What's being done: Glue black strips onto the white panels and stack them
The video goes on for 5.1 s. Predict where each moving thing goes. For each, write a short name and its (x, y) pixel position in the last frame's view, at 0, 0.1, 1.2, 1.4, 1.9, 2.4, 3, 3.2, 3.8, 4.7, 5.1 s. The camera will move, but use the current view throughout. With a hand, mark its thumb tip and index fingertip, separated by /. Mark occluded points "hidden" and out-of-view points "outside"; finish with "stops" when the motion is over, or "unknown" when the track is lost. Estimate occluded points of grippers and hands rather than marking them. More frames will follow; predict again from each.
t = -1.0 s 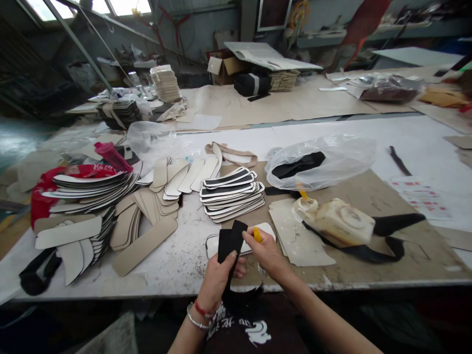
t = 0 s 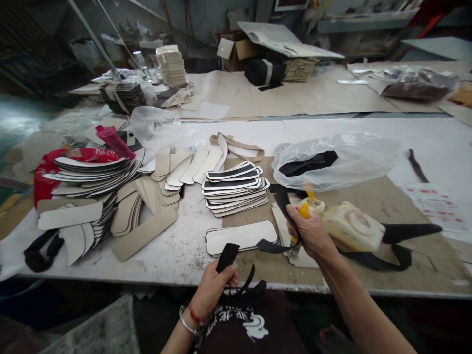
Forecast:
yellow-handled glue brush: (299, 224) (284, 225) (275, 230) (271, 233) (264, 243) (257, 251) (218, 236) (218, 236) (217, 236) (267, 225) (268, 224)
bunch of black strips: (227, 260) (219, 253) hidden hidden hidden (196, 250) (195, 243) (198, 240) (201, 239) (201, 236) (201, 235)
black strip: (285, 208) (266, 229) (263, 234) (261, 238) (256, 248) (251, 257) (215, 244) (214, 244) (216, 244) (237, 236) (237, 236)
left hand: (238, 263)/(238, 271) (234, 259)/(232, 258) unknown
right hand: (285, 209)/(290, 219) (267, 223)/(277, 233) (268, 228)/(270, 236) unknown

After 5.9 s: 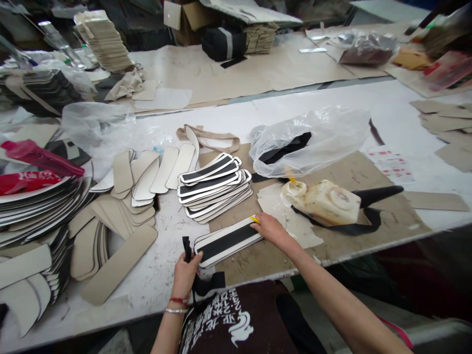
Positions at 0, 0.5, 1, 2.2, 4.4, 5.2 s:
yellow-handled glue brush: (255, 219) (255, 219) (255, 219) (270, 225) (230, 247) (259, 238)
black strip: (226, 242) (229, 240) (227, 240) (232, 238) (206, 182) (206, 182)
white rounded panel: (226, 242) (226, 242) (226, 242) (229, 242) (206, 182) (206, 182)
left hand: (202, 252)/(195, 258) (201, 252)/(195, 259) (202, 251)/(197, 258) (200, 255)/(196, 256) (195, 262)/(197, 261) (199, 260)/(198, 260)
right hand: (252, 225)/(255, 224) (252, 225)/(255, 224) (251, 225)/(255, 223) (258, 226)/(262, 230) (229, 239)/(229, 243) (255, 237)/(254, 236)

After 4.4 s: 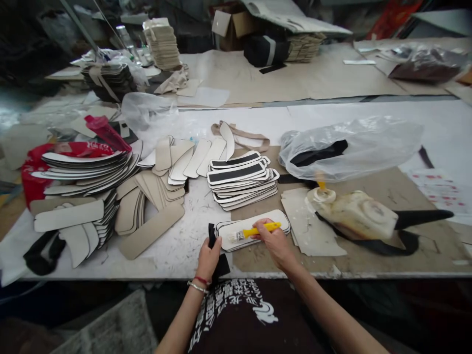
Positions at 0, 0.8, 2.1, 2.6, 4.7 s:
yellow-handled glue brush: (258, 230) (286, 228) (249, 241) (284, 233) (318, 212)
bunch of black strips: (212, 238) (216, 237) (217, 236) (216, 236) (221, 256)
left hand: (220, 240)/(219, 241) (222, 239)/(221, 241) (221, 240)/(222, 238) (221, 239)/(221, 240) (235, 258)/(232, 261)
right hand: (259, 222)/(256, 227) (282, 227)/(281, 226) (248, 238)/(246, 240) (280, 232)/(277, 230) (300, 218)/(303, 223)

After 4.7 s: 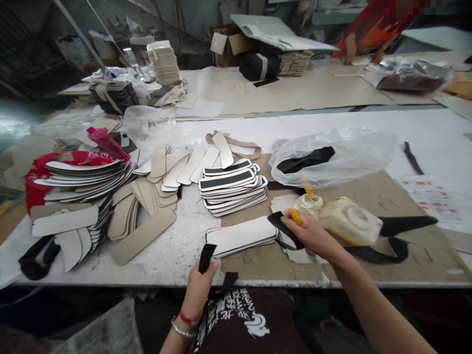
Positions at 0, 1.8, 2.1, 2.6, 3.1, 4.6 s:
yellow-handled glue brush: (296, 217) hidden (274, 226) (266, 220) (268, 219) (285, 227)
bunch of black strips: (206, 260) hidden (203, 238) stops
black strip: (285, 227) hidden (239, 238) stops
left hand: (218, 262)/(217, 265) (240, 191)/(236, 187) (213, 243)/(208, 246) stops

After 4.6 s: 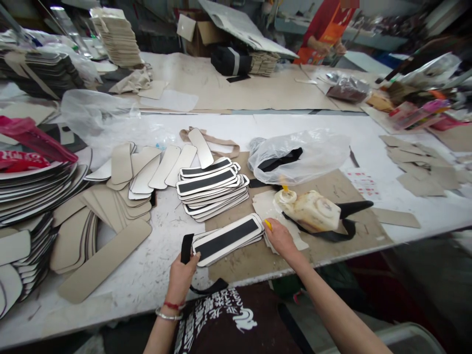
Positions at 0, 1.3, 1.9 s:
yellow-handled glue brush: (268, 225) (271, 235) (271, 238)
bunch of black strips: (187, 250) (172, 252) (174, 254)
left hand: (200, 253)/(195, 257) (184, 251)/(184, 245) (184, 252)/(183, 246)
right hand: (265, 224)/(265, 227) (259, 234)/(263, 241) (259, 236)/(261, 242)

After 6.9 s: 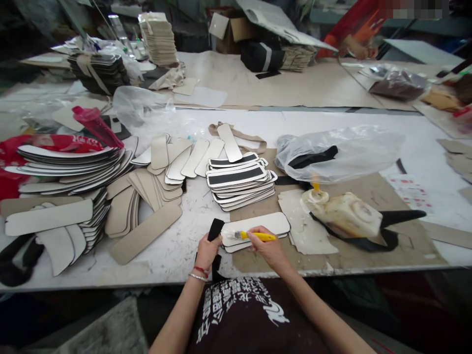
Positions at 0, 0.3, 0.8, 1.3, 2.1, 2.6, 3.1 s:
yellow-handled glue brush: (254, 236) (279, 230) (303, 231) (284, 245) (284, 252) (271, 236) (270, 233)
bunch of black strips: (215, 232) (215, 231) (215, 231) (215, 235) (202, 235) (216, 237) (214, 234)
left hand: (222, 237)/(220, 238) (223, 235)/(220, 237) (225, 235)/(221, 236) (224, 239)/(221, 239) (205, 239)/(208, 244) (223, 243)/(220, 243) (221, 237)/(228, 243)
right hand: (250, 233)/(250, 235) (273, 228)/(272, 230) (296, 227)/(293, 227) (277, 242)/(273, 239) (283, 243)/(279, 249) (271, 231)/(268, 236) (261, 228)/(258, 236)

